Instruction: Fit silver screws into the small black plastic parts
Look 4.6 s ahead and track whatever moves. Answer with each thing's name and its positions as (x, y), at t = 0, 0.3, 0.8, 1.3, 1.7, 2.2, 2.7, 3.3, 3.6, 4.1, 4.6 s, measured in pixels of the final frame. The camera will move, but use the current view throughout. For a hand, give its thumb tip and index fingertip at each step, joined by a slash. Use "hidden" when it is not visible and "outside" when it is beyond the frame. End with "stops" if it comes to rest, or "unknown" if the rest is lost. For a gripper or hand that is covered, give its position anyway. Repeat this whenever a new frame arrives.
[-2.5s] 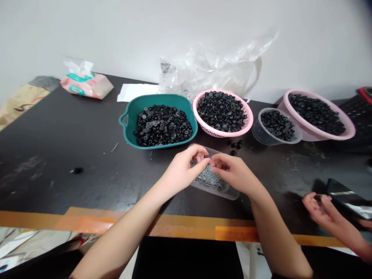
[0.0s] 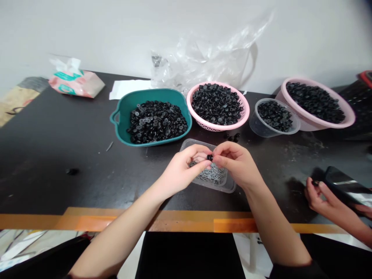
small black plastic part: (209, 157) (208, 156) (204, 150) (202, 150) (206, 156) (205, 157) (205, 155) (205, 154) (206, 154) stops
silver screw: (212, 157) (210, 155) (206, 149) (207, 152) (207, 154) (208, 157) (208, 154) (208, 153) (209, 154) (211, 152) (213, 155)
round black plastic cap: hidden hidden hidden hidden hidden (212, 156) (214, 152) (217, 149) (214, 153) (218, 151) (217, 155)
left hand: (212, 162)/(211, 154) (211, 161)/(210, 154) (207, 155)/(205, 150) (207, 155)/(204, 149) (211, 162)/(207, 156) (210, 162)/(208, 156) (210, 160)/(208, 155) (209, 159)/(207, 153) (209, 158)/(209, 153) stops
right hand: (211, 160)/(215, 158) (213, 155)/(209, 155) (219, 142)/(217, 143) (184, 111)/(185, 114) (174, 123)/(175, 130) (214, 158)/(209, 153) (216, 155)/(212, 148) (219, 152)/(213, 145) (216, 157)/(214, 148) (218, 156)/(219, 148) (219, 162)/(217, 153)

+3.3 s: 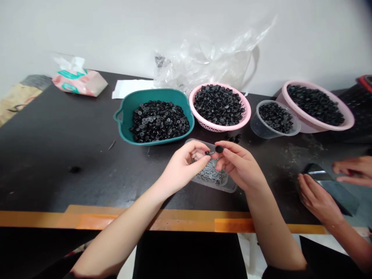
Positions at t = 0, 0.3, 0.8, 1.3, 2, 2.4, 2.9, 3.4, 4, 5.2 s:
small black plastic part: (208, 153) (209, 153) (209, 152) (211, 154) (211, 155) (211, 155) (212, 156) (212, 159) (211, 157) (212, 162)
round black plastic cap: (219, 149) (216, 153) (220, 150) (219, 154) (218, 155) (217, 156) (216, 156) (217, 158) (214, 159) (217, 161)
left hand: (211, 158)/(210, 153) (212, 158)/(212, 152) (213, 158)/(212, 151) (213, 159)/(214, 152) (213, 160)/(214, 152) (212, 160)/(211, 154) (214, 162)/(212, 155) (217, 165)/(211, 161) (214, 168)/(212, 161) (216, 168)/(215, 159)
right hand: (221, 151)/(216, 145) (218, 156)/(217, 147) (221, 156)/(222, 147) (221, 161)/(220, 152) (222, 162)/(219, 151) (220, 162)/(217, 152) (218, 163)/(217, 153) (219, 162)/(217, 153) (213, 163)/(212, 153) (219, 165)/(220, 157)

